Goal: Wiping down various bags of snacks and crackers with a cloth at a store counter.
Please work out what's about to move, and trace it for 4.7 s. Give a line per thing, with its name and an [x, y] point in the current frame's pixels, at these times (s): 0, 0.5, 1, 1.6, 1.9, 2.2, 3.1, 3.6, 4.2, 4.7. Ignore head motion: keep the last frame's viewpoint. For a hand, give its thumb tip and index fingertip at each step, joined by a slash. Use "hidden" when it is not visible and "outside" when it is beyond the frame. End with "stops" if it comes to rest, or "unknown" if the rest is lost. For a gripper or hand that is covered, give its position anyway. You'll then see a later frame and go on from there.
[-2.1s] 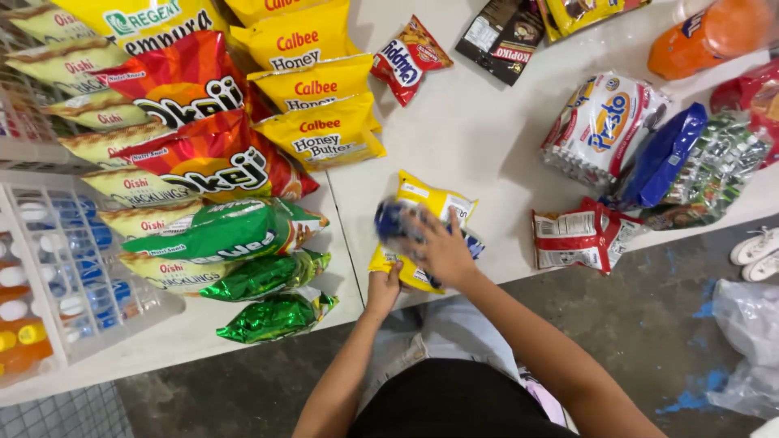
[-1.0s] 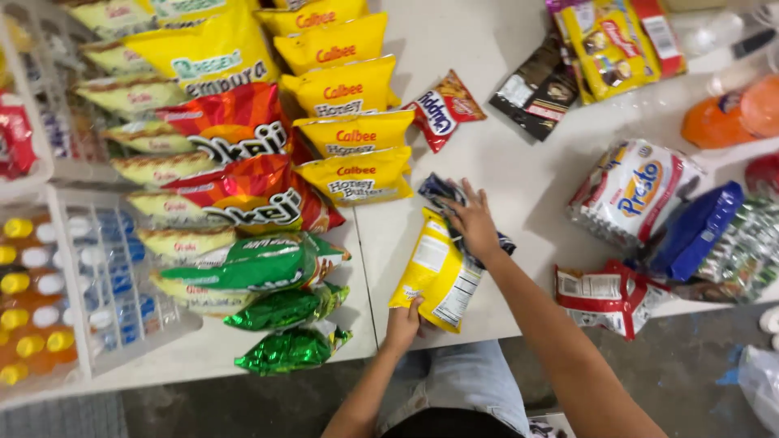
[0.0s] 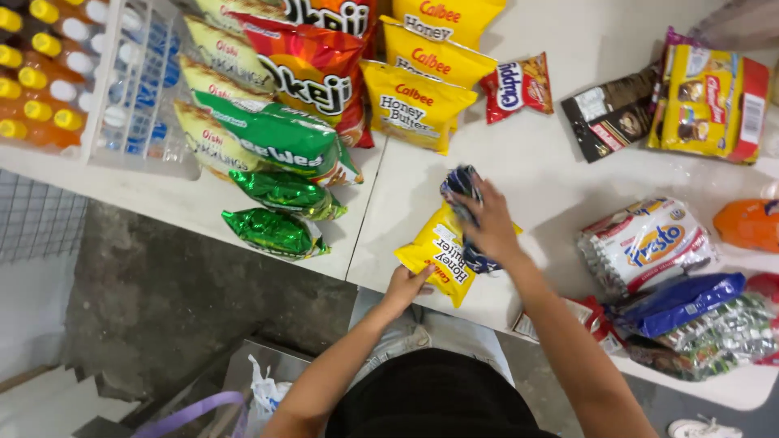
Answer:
blue patterned cloth: [471, 217] [466, 216] [449, 236] [452, 235] [488, 211] [486, 205] [489, 252] [531, 280] [527, 263] [509, 255]
yellow Calbee Honey Butter bag: [448, 252] [448, 254] [465, 237] [459, 235] [446, 252] [421, 264] [400, 155] [405, 146] stops
small red Chippy bag: [550, 321] [550, 321] [550, 321] [550, 321] [550, 321] [550, 321] [550, 321] [576, 333] [571, 317] [405, 266]
small red Chippy bag: [602, 328] [602, 328] [602, 328] [602, 328] [602, 328] [602, 328] [602, 328] [602, 328] [612, 348] [583, 339]
left hand: [433, 267]/[427, 267] [430, 266]/[427, 260] [428, 271]/[427, 277] [427, 273]/[424, 274] [436, 266]/[431, 268] [404, 287]/[394, 294] [397, 135]/[402, 146] [513, 255]/[541, 233] [596, 345]/[595, 301] [423, 270]/[407, 262]
right hand: [455, 219]/[452, 195] [438, 245]/[432, 214] [421, 268]/[408, 245] [427, 271]/[412, 244] [466, 217]/[453, 196] [462, 224]/[454, 194] [468, 269]/[465, 235] [574, 335]/[585, 318] [576, 348]/[582, 351] [477, 274]/[487, 231]

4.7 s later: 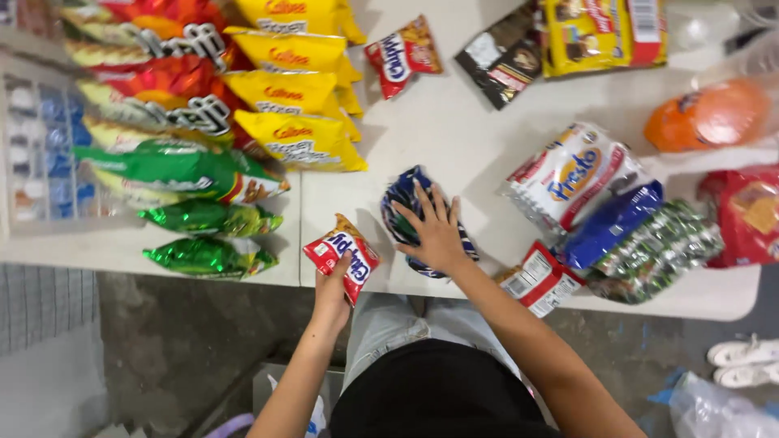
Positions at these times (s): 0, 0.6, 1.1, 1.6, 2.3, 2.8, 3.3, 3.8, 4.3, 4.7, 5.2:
blue patterned cloth: [424, 219] [401, 233] [433, 229] [538, 250] [420, 250] [466, 240] [369, 213] [369, 217] [355, 230] [331, 258] [389, 226]
small red Chippy bag: [342, 255] [381, 242] [411, 247] [453, 222] [472, 211] stops
black Kopiko candy bag: [503, 58] [503, 58] [503, 58] [503, 58] [509, 64] [407, 216] [362, 250] [364, 257] [366, 257] [392, 234] [347, 246]
left hand: [347, 254]/[338, 251] [384, 238]/[386, 220] [406, 230]/[426, 225] [458, 210]/[449, 174] [511, 108]/[506, 98] [367, 220]/[383, 209] [337, 253]/[337, 258] [340, 261]/[342, 267] [331, 256]/[343, 261] [339, 256]/[348, 260] [312, 260]/[319, 277]
right hand: [399, 245]/[393, 202] [388, 209]/[401, 185] [442, 201]/[449, 198] [585, 229]/[571, 223] [415, 214]/[407, 231] [485, 207]/[480, 214] [347, 227]/[340, 199] [344, 235]/[338, 209] [327, 250]/[320, 226] [308, 279]/[301, 254] [363, 228]/[372, 208]

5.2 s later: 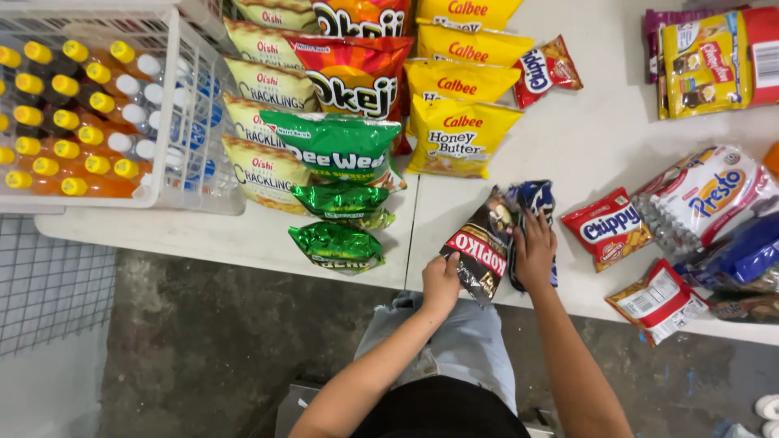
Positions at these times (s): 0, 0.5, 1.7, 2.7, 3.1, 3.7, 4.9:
blue patterned cloth: [532, 229] [581, 243] [485, 221] [554, 226] [556, 226] [561, 234] [561, 234]
black Kopiko candy bag: [483, 246] [485, 214] [465, 239] [488, 241] [468, 203] [472, 191] [472, 183]
purple Fres candy bag: [654, 43] [654, 43] [654, 43] [654, 43] [654, 43] [654, 43] [726, 26]
left hand: [458, 255]/[457, 274] [477, 248]/[487, 237] [446, 258]/[440, 259] [484, 237]/[484, 238] [492, 254]/[489, 216] [493, 226]/[507, 197] [498, 242]/[499, 200]
right hand: [514, 227]/[517, 210] [613, 229]/[598, 225] [458, 232]/[453, 208] [544, 250]/[532, 221] [544, 252]/[535, 223] [707, 120]/[703, 114] outside

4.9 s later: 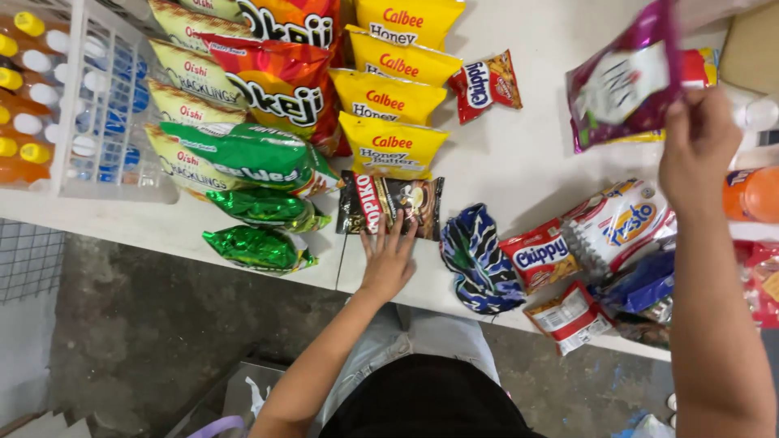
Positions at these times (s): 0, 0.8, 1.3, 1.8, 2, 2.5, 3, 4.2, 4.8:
blue patterned cloth: [478, 259] [479, 265] [389, 279] [389, 284] [396, 293] [389, 276] [420, 283] [555, 325] [445, 296]
purple Fres candy bag: [624, 83] [391, 309] [430, 272] [429, 271] [432, 274] [426, 264] [395, 275] [454, 285] [464, 278]
left hand: [412, 265]/[415, 224] [358, 288]/[373, 293] [371, 268]/[394, 279] [372, 274]/[398, 281] [371, 278]/[393, 285] [364, 263]/[391, 271] [360, 264]/[388, 272] [411, 320]/[415, 303] [417, 297]/[417, 294]
right hand: [676, 109]/[677, 112] [471, 261]/[462, 244] [369, 291]/[366, 268] [374, 292]/[370, 270] [379, 295]/[373, 274] [380, 283]/[381, 257] [410, 277]/[422, 254] [552, 290]/[537, 276] [433, 294]/[428, 273]

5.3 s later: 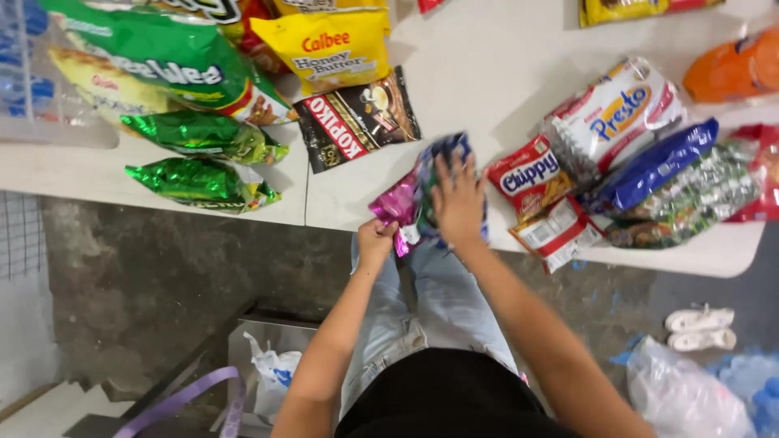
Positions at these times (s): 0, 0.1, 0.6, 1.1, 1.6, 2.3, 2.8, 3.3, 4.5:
blue patterned cloth: [448, 189] [419, 201] [443, 185] [445, 162] [445, 162] [445, 162] [445, 162] [445, 162] [471, 139]
black Kopiko candy bag: [358, 119] [358, 119] [358, 119] [354, 114] [391, 117] [519, 131] [368, 124] [352, 117] [343, 130]
purple Fres candy bag: [408, 207] [418, 192] [369, 232] [338, 214] [388, 244] [382, 131] [356, 141] stops
yellow and red Champion pack: [639, 8] [639, 8] [639, 8] [639, 8] [639, 8] [639, 8] [639, 8] [639, 8] outside
left hand: [389, 225]/[390, 231] [384, 224]/[389, 232] [345, 266]/[344, 264] [314, 270]/[316, 250] [376, 273]/[372, 276] [339, 152]/[350, 138] [322, 177]/[311, 177] [332, 148]/[340, 147] [465, 171]/[442, 167]
right hand: [428, 189]/[427, 159] [407, 209]/[398, 180] [430, 181]/[423, 154] [398, 102]/[424, 85] [444, 107]/[444, 108] [573, 150]/[577, 150] [434, 119]/[437, 123] [409, 127]/[409, 122] outside/[605, 13]

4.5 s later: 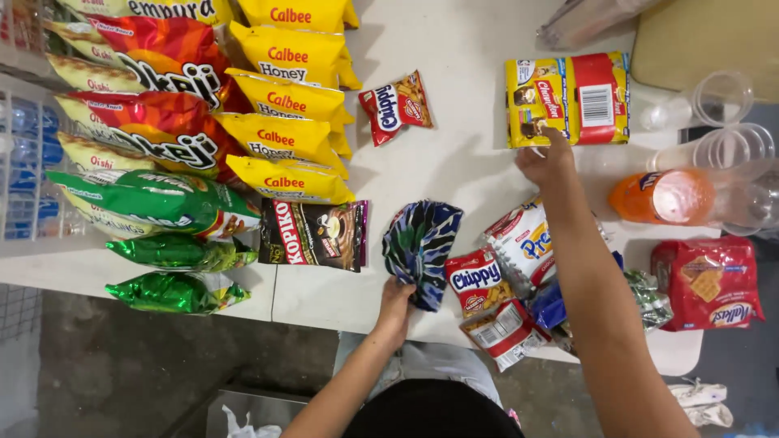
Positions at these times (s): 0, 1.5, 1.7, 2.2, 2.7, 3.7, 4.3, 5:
blue patterned cloth: [420, 249] [405, 259] [405, 259] [405, 259] [405, 259] [405, 259] [399, 245] [454, 334]
small red Chippy bag: [478, 281] [478, 281] [449, 242] [395, 207] [451, 96] [404, 117] stops
small red Chippy bag: [505, 333] [505, 333] [518, 321] [528, 206] [427, 56] [379, 141] hidden hidden
yellow and red Champion pack: [567, 100] [580, 83] [580, 83] [580, 83] [567, 95] hidden [326, 404] [450, 300]
left hand: [415, 279]/[400, 268] [453, 193]/[442, 160] [452, 242]/[426, 209] [398, 209]/[369, 166] [433, 185]/[412, 165] [376, 346]/[350, 286] [301, 409]/[303, 398] [420, 299]/[423, 287]
right hand: [549, 122]/[540, 138] [572, 221]/[577, 216] [518, 300]/[538, 285] [548, 211]/[553, 188] [598, 119]/[586, 143] unknown

